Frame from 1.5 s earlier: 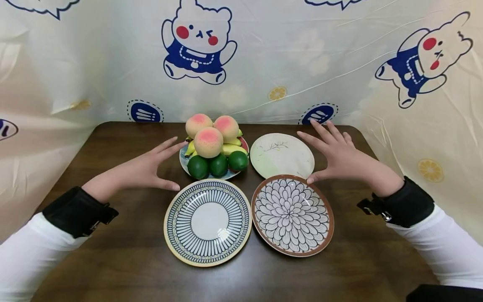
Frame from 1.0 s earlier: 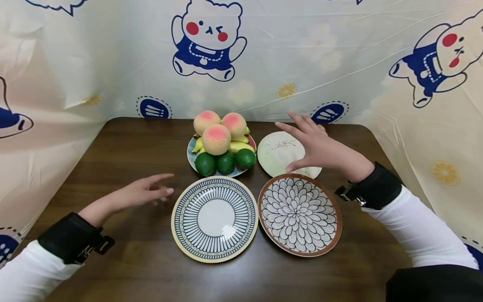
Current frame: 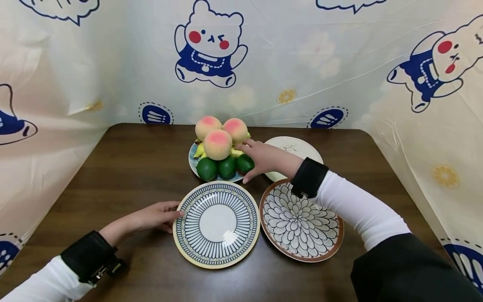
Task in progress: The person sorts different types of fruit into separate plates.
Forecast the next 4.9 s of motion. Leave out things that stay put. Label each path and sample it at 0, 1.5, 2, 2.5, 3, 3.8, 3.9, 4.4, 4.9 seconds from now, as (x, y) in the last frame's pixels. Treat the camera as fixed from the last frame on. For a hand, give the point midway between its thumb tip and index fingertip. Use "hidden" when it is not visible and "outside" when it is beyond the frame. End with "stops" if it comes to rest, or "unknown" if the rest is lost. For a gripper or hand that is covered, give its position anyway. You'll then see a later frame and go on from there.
green lime: (245, 164) (245, 164) (254, 157) (251, 156) (232, 181) (210, 244) (210, 247) (211, 250) (215, 252)
right hand: (236, 164) (240, 166) (248, 159) (243, 157) (226, 183) (200, 250) (200, 253) (203, 256) (202, 258)

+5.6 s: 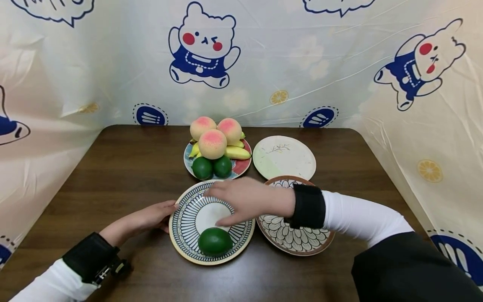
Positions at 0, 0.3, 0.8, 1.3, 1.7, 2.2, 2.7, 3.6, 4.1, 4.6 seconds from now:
green lime: (223, 167) (223, 167) (223, 167) (220, 164) (220, 165) (227, 163) (236, 161) (244, 171) (247, 172) (252, 154)
right hand: (207, 212) (224, 175) (222, 167) (215, 163) (214, 165) (222, 166) (232, 167) (238, 176) (241, 178) (246, 158)

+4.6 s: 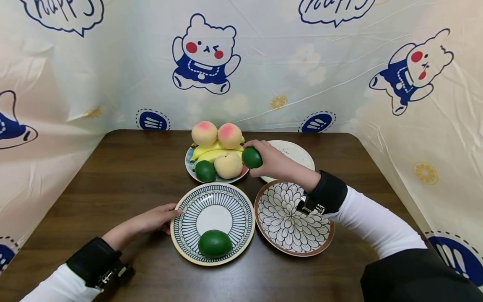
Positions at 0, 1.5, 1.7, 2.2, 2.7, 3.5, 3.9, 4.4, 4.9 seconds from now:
green lime: (252, 157) (233, 223) (232, 223) (233, 225) (237, 227) stops
right hand: (246, 160) (228, 227) (227, 228) (226, 231) (213, 195) (192, 175) stops

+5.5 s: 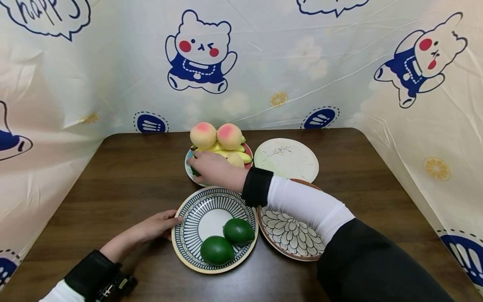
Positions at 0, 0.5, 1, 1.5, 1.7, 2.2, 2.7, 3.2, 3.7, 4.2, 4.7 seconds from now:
green lime: (198, 168) (204, 165) (217, 184) (224, 200) (227, 205) (227, 205) (227, 205) (232, 207) stops
right hand: (188, 171) (193, 167) (205, 189) (213, 205) (216, 210) (216, 209) (218, 211) (219, 203) (310, 186) (330, 219) (330, 219)

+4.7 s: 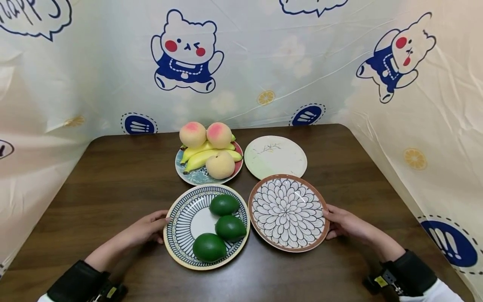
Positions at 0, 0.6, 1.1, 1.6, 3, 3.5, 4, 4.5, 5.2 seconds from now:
peach: (220, 165) (220, 165) (220, 165) (220, 165) (225, 166) (231, 154) (263, 164) (285, 192) (277, 190)
left hand: (168, 218) (153, 159) (209, 157) (228, 169) (229, 172) (232, 158) (267, 171) (290, 194) (281, 192)

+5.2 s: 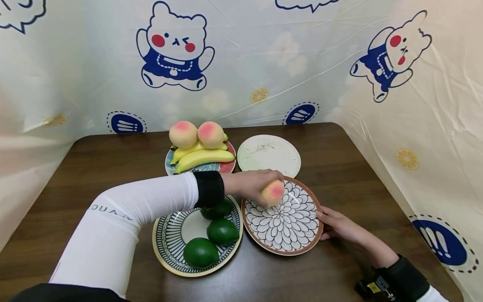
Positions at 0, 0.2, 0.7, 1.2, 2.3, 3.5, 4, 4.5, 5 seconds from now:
peach: (183, 134) (183, 134) (183, 134) (183, 134) (183, 134) (184, 132) (179, 125) (219, 123) (279, 226)
left hand: (275, 194) (275, 193) (277, 193) (276, 193) (187, 129) (186, 131) (181, 123) (223, 123) (284, 234)

